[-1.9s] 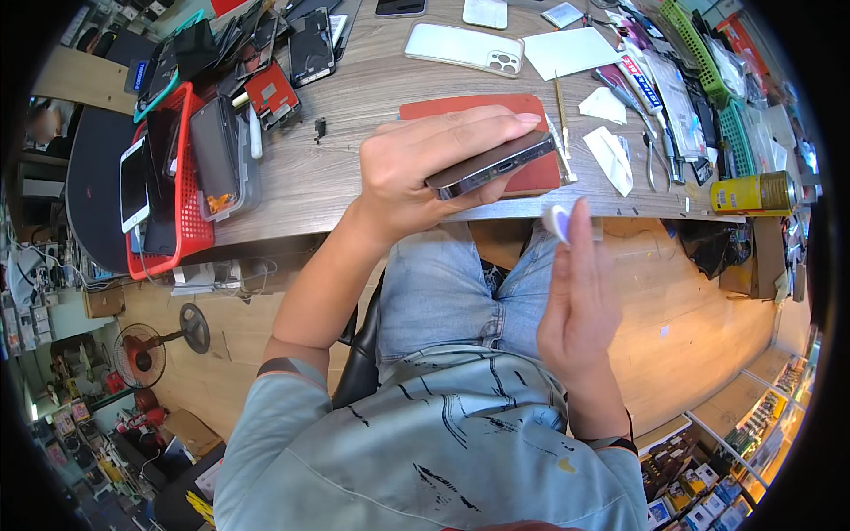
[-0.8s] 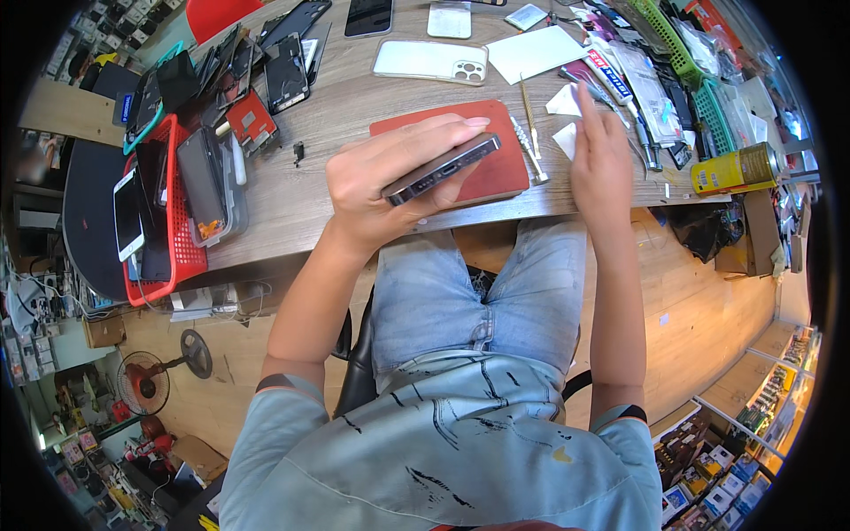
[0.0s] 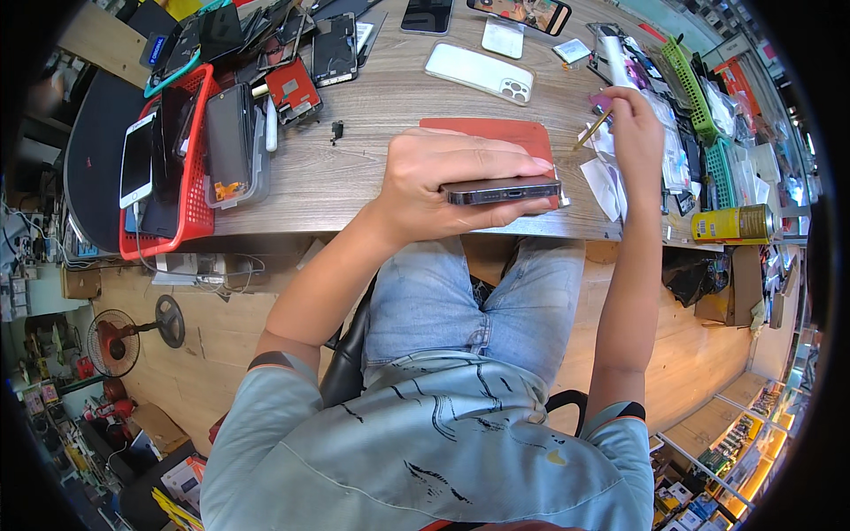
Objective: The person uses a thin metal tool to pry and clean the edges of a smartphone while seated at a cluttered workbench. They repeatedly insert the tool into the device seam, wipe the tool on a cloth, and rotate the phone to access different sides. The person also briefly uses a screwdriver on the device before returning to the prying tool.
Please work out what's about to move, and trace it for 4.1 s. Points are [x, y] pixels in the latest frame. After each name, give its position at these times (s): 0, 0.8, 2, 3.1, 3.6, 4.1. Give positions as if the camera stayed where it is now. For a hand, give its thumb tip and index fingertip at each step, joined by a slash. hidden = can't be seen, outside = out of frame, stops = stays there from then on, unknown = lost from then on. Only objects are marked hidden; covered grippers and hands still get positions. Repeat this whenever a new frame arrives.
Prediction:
thin brass-colored pry tool: [594, 127] [652, 117] [637, 114] [581, 173] [568, 174] [571, 175]
white rectangular sheet: [615, 62] [569, 93] [571, 108] stops
left hand: [525, 200]/[535, 167] [529, 201]/[542, 164] [522, 195]/[533, 166] [525, 219]/[531, 171] stops
right hand: [616, 101]/[606, 84] [638, 110]/[620, 113] [618, 123]/[611, 137] [586, 195]/[601, 144] [558, 190]/[570, 176] [569, 188]/[565, 173]

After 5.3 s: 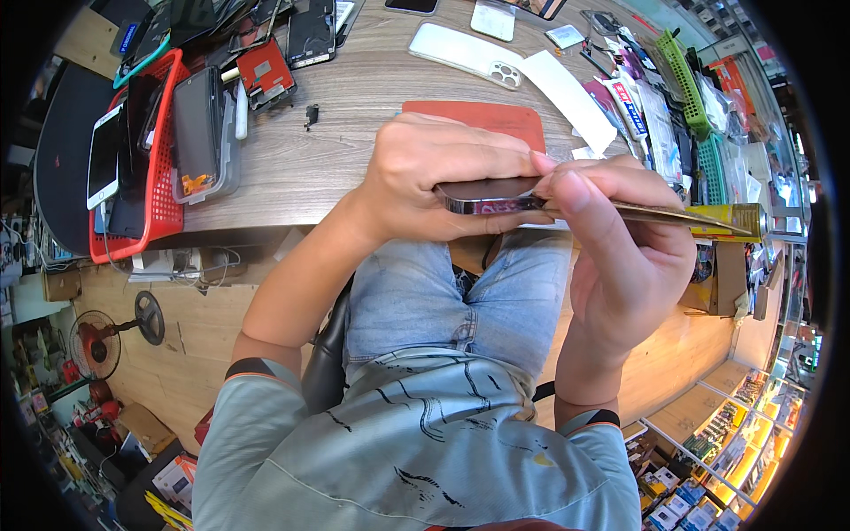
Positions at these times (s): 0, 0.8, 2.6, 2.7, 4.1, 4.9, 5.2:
left hand: [520, 213]/[533, 166] [524, 209]/[533, 163] [526, 203]/[527, 167] [528, 204]/[529, 169] [527, 197]/[529, 159] [520, 201]/[525, 154] [520, 199]/[528, 153]
right hand: [568, 194]/[575, 180] [569, 182]/[567, 169] [552, 184]/[566, 165] [553, 183]/[566, 164] [557, 177]/[569, 159] [629, 190]/[594, 157] [611, 195]/[588, 162]

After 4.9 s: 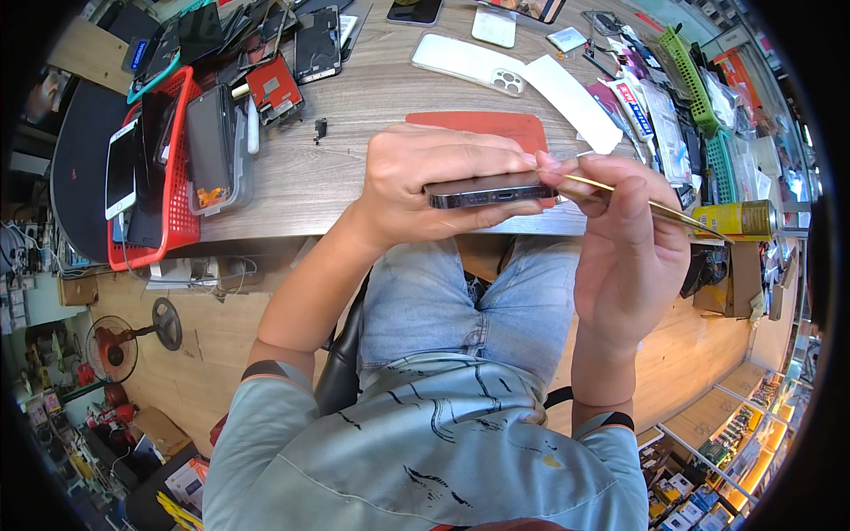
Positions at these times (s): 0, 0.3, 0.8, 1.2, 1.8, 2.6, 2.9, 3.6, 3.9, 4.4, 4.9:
thin brass-colored pry tool: [647, 203] [643, 216] [634, 217] [630, 220] [628, 229] [629, 234] [629, 220] stops
right hand: [621, 193]/[585, 161] [602, 199]/[579, 167] [575, 200]/[576, 184] [568, 204]/[573, 187] [560, 210]/[563, 192] [567, 208]/[563, 192] [584, 206]/[572, 189] [578, 205]/[570, 184] [565, 206]/[560, 184] [557, 202]/[559, 180] [557, 204]/[560, 179]

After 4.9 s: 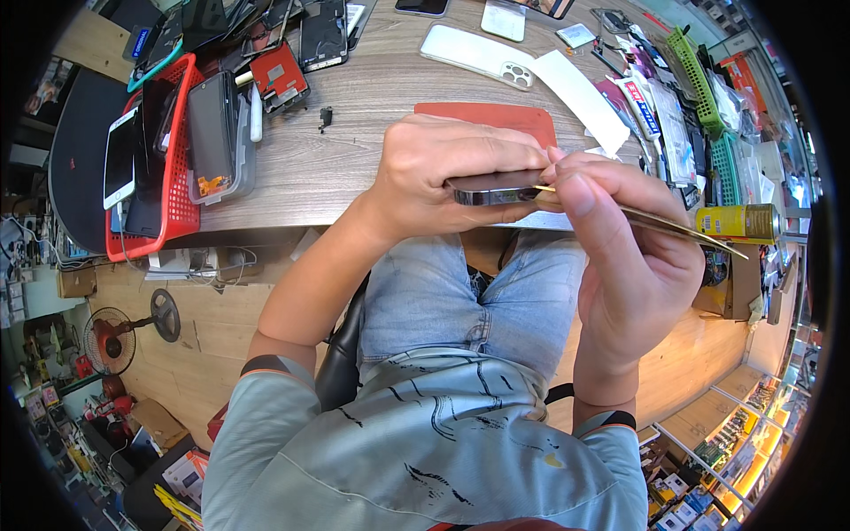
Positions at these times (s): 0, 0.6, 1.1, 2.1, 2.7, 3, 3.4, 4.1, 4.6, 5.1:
thin brass-colored pry tool: [643, 218] [644, 219] [645, 219] [631, 254] [638, 235] [645, 230] stops
right hand: [573, 199]/[577, 174] [572, 200]/[575, 177] [569, 196]/[573, 178] [564, 212]/[567, 191] [568, 206]/[568, 188] stops

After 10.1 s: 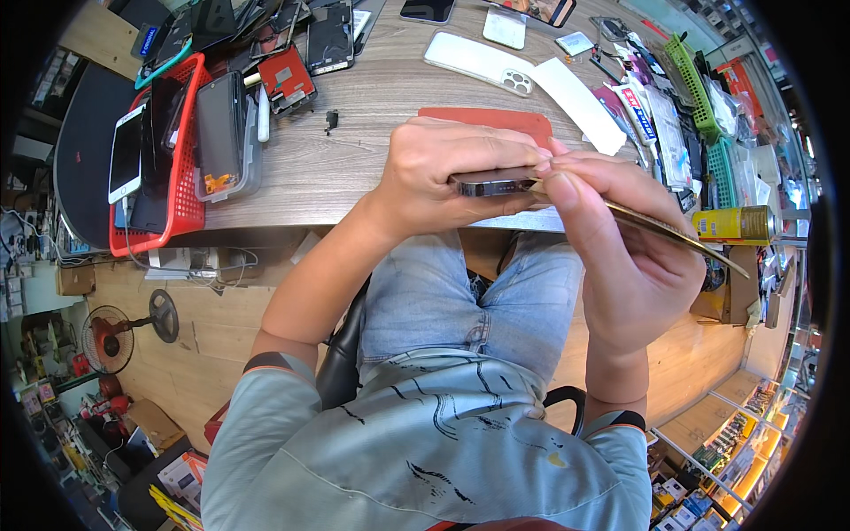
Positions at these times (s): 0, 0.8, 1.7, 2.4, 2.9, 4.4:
dark smartphone: [495, 182] [495, 178] [495, 179] [491, 179] [506, 175] [463, 165]
thin brass-colored pry tool: [641, 220] [642, 212] [642, 215] [641, 213] [720, 248] [801, 285]
left hand: [535, 197]/[541, 160] [535, 197]/[539, 159] [536, 196]/[538, 158] [535, 194]/[539, 158] [535, 189]/[545, 151] [506, 176]/[507, 146]
right hand: [561, 193]/[565, 175] [561, 190]/[561, 168] [561, 189]/[564, 169] [560, 190]/[564, 171] [733, 233]/[698, 188] [799, 263]/[793, 254]

